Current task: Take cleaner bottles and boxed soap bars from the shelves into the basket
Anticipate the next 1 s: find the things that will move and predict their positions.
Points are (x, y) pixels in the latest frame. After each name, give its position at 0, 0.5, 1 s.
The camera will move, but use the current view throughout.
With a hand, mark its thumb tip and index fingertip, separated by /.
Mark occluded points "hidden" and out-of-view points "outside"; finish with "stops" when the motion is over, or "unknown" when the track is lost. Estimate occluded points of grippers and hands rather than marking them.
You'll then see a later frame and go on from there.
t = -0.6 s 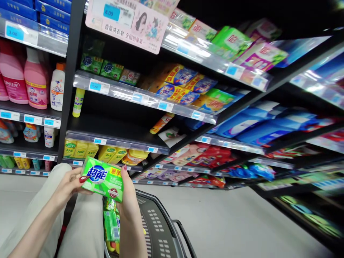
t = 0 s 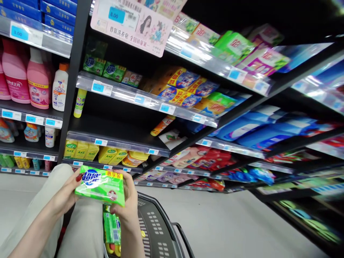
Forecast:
green laundry soap pack: (101, 186) (96, 193) (101, 204)
left hand: (83, 173)/(92, 170) (82, 180)/(85, 162) (90, 221)/(93, 174)
right hand: (108, 210)/(114, 171) (107, 225)/(109, 175) (103, 226)/(116, 184)

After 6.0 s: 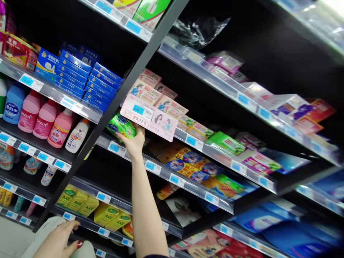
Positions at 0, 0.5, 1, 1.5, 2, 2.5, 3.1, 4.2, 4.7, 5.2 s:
green laundry soap pack: (121, 128) (119, 229) outside outside outside outside outside outside outside outside
left hand: (76, 241)/(81, 225) (56, 229)/(88, 224) outside outside outside/(97, 253) outside outside outside outside/(89, 256) outside/(86, 248)
right hand: (117, 131)/(129, 123) (115, 240)/(140, 215) outside outside outside outside outside outside outside outside

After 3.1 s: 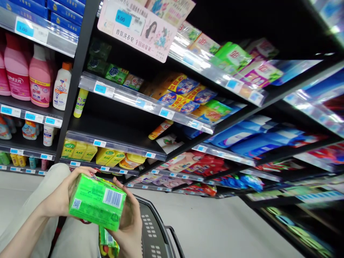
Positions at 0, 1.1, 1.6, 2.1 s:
green laundry soap pack: (98, 202) (120, 218) (116, 205) (112, 200)
left hand: (90, 224)/(92, 178) (107, 206)/(104, 185) (93, 187)/(92, 179) (91, 182)/(89, 176)
right hand: (102, 217)/(121, 187) (122, 237)/(124, 209) (117, 205)/(120, 208) (106, 199)/(111, 201)

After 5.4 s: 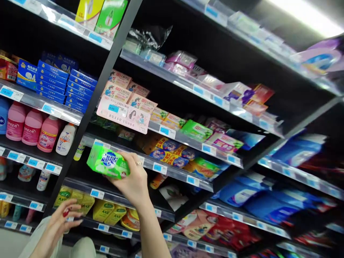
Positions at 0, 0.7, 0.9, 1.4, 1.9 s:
green laundry soap pack: (109, 161) outside outside outside outside
right hand: (107, 170)/(114, 152) outside/(102, 233) outside/(97, 245) outside/(105, 246) outside

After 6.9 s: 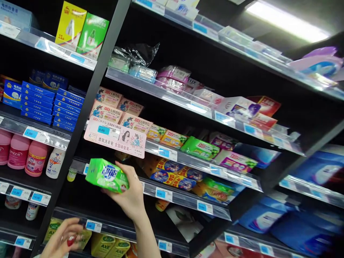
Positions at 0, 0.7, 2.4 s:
green laundry soap pack: (107, 176) outside outside
left hand: (70, 225)/(79, 215) outside/(79, 245) outside
right hand: (103, 185)/(114, 162) outside/(108, 253) outside

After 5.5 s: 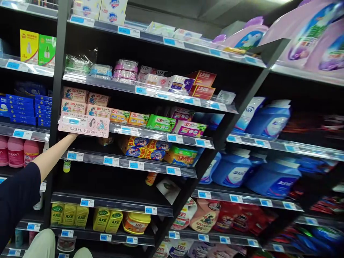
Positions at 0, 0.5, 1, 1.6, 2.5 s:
green laundry soap pack: hidden (86, 141) (76, 182) (64, 219) (61, 235)

